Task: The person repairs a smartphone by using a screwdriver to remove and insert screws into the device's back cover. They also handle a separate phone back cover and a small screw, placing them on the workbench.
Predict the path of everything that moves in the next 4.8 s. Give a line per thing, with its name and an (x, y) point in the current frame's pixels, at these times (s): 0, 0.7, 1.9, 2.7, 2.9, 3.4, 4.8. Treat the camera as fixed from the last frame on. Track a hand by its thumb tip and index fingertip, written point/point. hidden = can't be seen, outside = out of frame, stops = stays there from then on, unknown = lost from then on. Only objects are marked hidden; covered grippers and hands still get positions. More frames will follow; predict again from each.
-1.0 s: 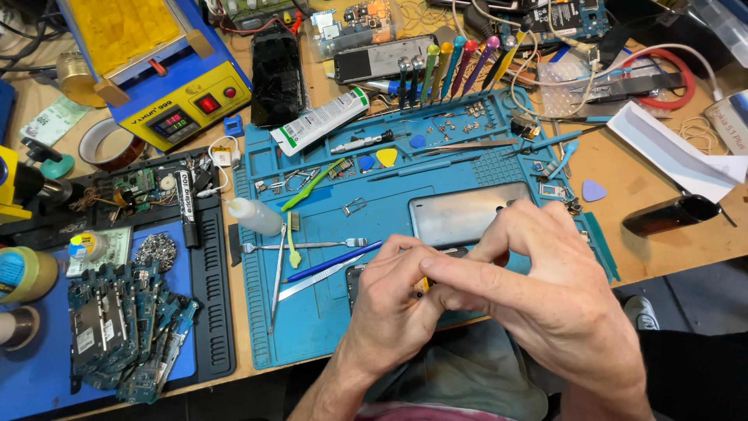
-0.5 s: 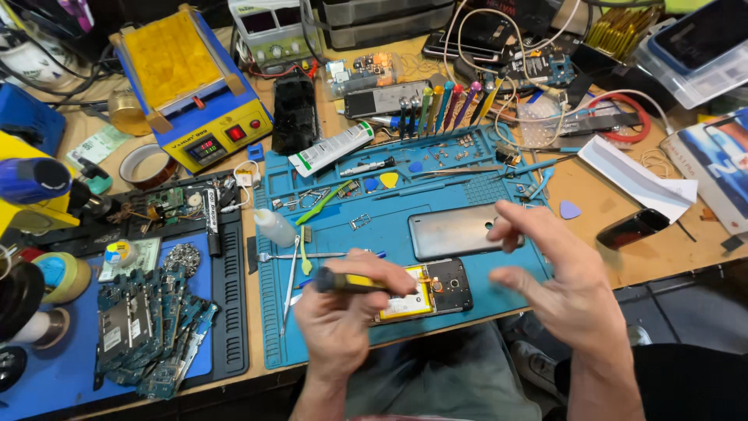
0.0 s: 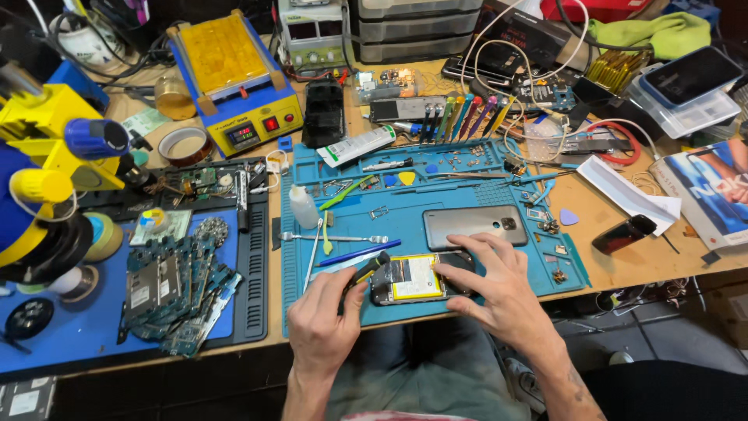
black and yellow screwdriver: (363, 272) (345, 264) (464, 209) stops
dark phone back cover: (473, 227) (473, 227) (523, 256) (449, 244) (424, 252) (328, 288) (250, 313)
left hand: (363, 288)/(354, 277) (347, 289)/(339, 263) (461, 221)/(463, 204) (405, 264)/(378, 230) (411, 281)/(398, 265) (299, 301)/(290, 284) (252, 318)/(279, 324)
right hand: (445, 309)/(437, 273) (469, 278)/(461, 233) (543, 265)/(586, 230) (475, 278)/(497, 273) (437, 296)/(460, 301) (462, 315)/(469, 244) (401, 225)/(408, 225)

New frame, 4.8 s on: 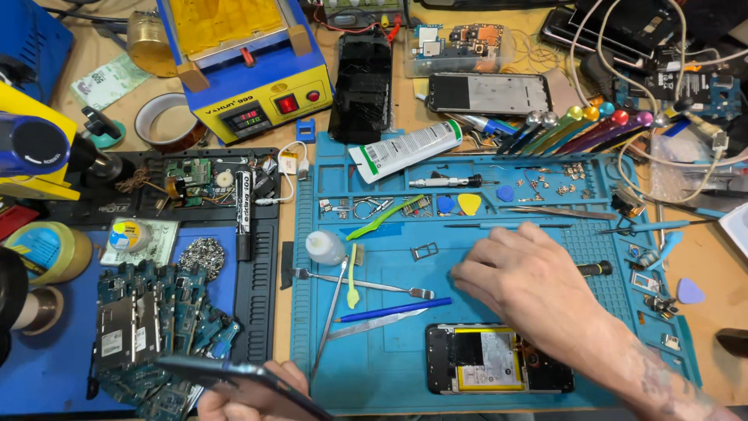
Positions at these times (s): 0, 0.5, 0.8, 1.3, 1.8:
dark phone back cover: (248, 387) (246, 401) (276, 381) (338, 340) (380, 326)
left hand: (250, 389)/(284, 397) (288, 386)/(276, 400) unknown
right hand: (456, 285)/(466, 283) (450, 270)/(465, 276) (482, 235)/(480, 231) (506, 247)/(526, 250) outside

